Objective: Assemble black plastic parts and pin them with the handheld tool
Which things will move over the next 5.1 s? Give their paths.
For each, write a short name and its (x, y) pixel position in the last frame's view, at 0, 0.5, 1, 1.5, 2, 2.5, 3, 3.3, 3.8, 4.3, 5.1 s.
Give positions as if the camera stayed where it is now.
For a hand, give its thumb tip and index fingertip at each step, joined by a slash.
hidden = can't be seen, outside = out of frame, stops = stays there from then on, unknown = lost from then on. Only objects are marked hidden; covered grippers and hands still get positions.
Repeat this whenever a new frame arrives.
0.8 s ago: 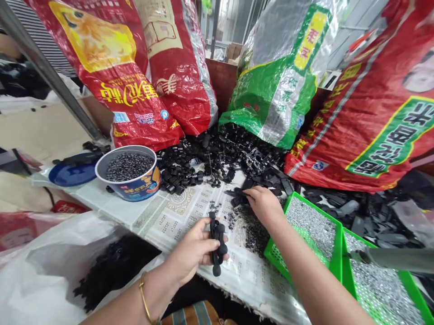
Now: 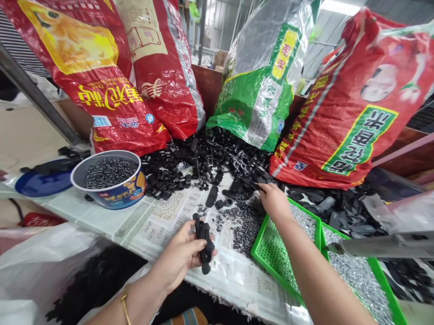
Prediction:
black plastic wheeled assembly: (203, 243) (209, 235) (208, 236) (208, 235) (214, 236) (218, 248) (221, 250) (225, 251) (227, 255) (226, 260) (235, 277)
flat black plastic cover plate: (258, 187) (212, 236) (209, 236) (210, 238) (215, 237) (216, 249) (221, 255) (225, 256) (227, 260) (226, 266) (235, 281)
left hand: (208, 239)/(202, 224) (215, 231)/(203, 212) (210, 234)/(202, 216) (210, 234)/(201, 223) (208, 234)/(207, 227) (216, 232)/(214, 229) (204, 238)/(210, 232) (213, 255)/(211, 252) (216, 261)/(213, 262) (218, 266)/(210, 270) (228, 287)/(229, 286)
right hand: (259, 192)/(255, 186) (219, 243)/(216, 227) (219, 244)/(223, 241) (219, 240)/(223, 242) (229, 237)/(224, 238) (236, 256)/(227, 247) (235, 261)/(238, 252) (236, 262)/(240, 251) (241, 263)/(241, 256) (240, 266)/(239, 264) (243, 283)/(246, 281)

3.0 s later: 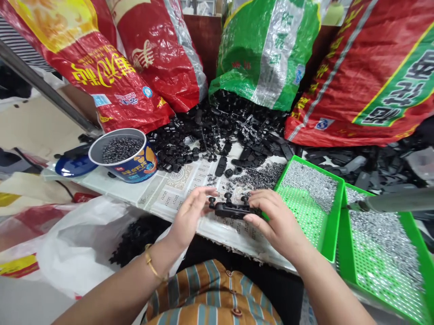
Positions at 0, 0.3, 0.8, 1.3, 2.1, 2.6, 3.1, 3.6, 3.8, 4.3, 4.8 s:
black plastic wheeled assembly: (231, 209) (235, 209) (237, 213) (236, 217) (245, 230) (258, 227) (261, 226) (257, 224) (257, 223) (255, 220) (254, 219)
flat black plastic cover plate: (231, 213) (235, 214) (237, 217) (237, 221) (245, 232) (259, 229) (263, 227) (259, 224) (259, 223) (256, 220) (256, 219)
grey electric screwdriver: (400, 201) (400, 201) (400, 201) (400, 201) (400, 201) (400, 201) outside outside (430, 216) outside outside
left hand: (213, 198)/(220, 194) (223, 213)/(221, 211) (227, 217)/(224, 218) (228, 221)/(222, 224) (239, 237)/(240, 237) (264, 228)/(257, 229) (267, 220)/(259, 223) (263, 219)/(257, 222) (261, 217)/(257, 221) (259, 214)/(253, 218) (258, 215)/(251, 219)
right hand: (245, 217)/(248, 210) (246, 218)/(250, 209) (252, 219)/(252, 214) (250, 221)/(249, 220) (253, 234)/(256, 233) (403, 215)/outside outside (382, 211)/(363, 199) (376, 209)/(358, 199) (413, 223)/(376, 204) (386, 220)/(363, 206)

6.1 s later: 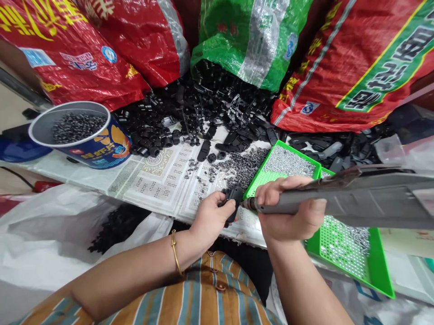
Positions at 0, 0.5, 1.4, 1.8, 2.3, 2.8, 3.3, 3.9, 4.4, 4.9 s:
black plastic wheeled assembly: (233, 202) (230, 201) (227, 215) (228, 215) (231, 215) (231, 216) (228, 216) (230, 205) (264, 195) (247, 193)
flat black plastic cover plate: (234, 203) (231, 202) (228, 216) (229, 216) (232, 216) (231, 218) (229, 218) (231, 207) (264, 197) (248, 193)
grey electric screwdriver: (353, 200) (332, 210) (391, 215) (390, 216) (405, 222) (355, 196) (333, 203) (363, 183) (359, 179) outside
left hand: (236, 200)/(231, 205) (235, 201)/(231, 205) (237, 200)/(230, 200) (235, 204)/(232, 202) (239, 206)/(235, 203) (238, 206)/(235, 202) (238, 205)/(233, 202) (238, 195)/(231, 189) (253, 211)/(248, 203) (238, 202)/(236, 207)
right hand: (318, 197)/(290, 188) (293, 210)/(271, 198) (352, 210)/(327, 190) (351, 210)/(326, 191) (409, 218)/(343, 186) (334, 194)/(295, 176) (300, 205)/(274, 195) (304, 186)/(306, 173) (284, 181)/(291, 179) (377, 203)/(350, 186)

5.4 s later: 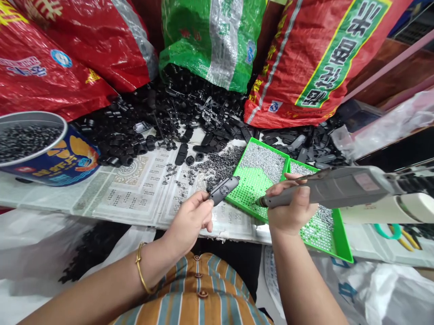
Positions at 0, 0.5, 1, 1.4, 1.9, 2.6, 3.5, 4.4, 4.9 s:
black plastic wheeled assembly: (222, 190) (222, 191) (228, 199) (223, 202) (223, 203) (227, 207) (232, 206) hidden hidden
flat black plastic cover plate: (223, 191) (223, 191) (229, 201) (223, 204) (223, 205) (227, 209) (233, 209) hidden hidden
grey electric screwdriver: (330, 189) (332, 191) (347, 201) (336, 197) (329, 201) (337, 205) (326, 165) stops
left hand: (214, 201)/(211, 205) (211, 199)/(208, 205) (221, 206)/(218, 211) (221, 208)/(218, 213) (222, 207)/(219, 212) (227, 211)/(223, 216) (217, 224)/(215, 218) unknown
right hand: (304, 188)/(289, 179) (305, 190)/(289, 180) (400, 202)/(317, 173) (348, 194)/(288, 171) (302, 205)/(271, 198) (334, 221)/(286, 194) (255, 194)/(251, 182) (194, 162)/(186, 155) unknown

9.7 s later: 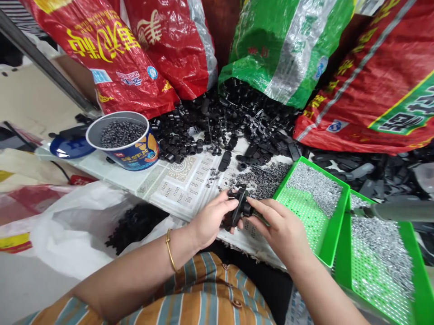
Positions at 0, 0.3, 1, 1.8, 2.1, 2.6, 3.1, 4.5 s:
right hand: (250, 216)/(248, 200) (250, 217)/(247, 200) (245, 215)/(246, 202) (244, 213)/(249, 206) (245, 218)/(243, 195) (249, 219)/(247, 203) (251, 219)/(252, 202) (242, 212)/(249, 215)

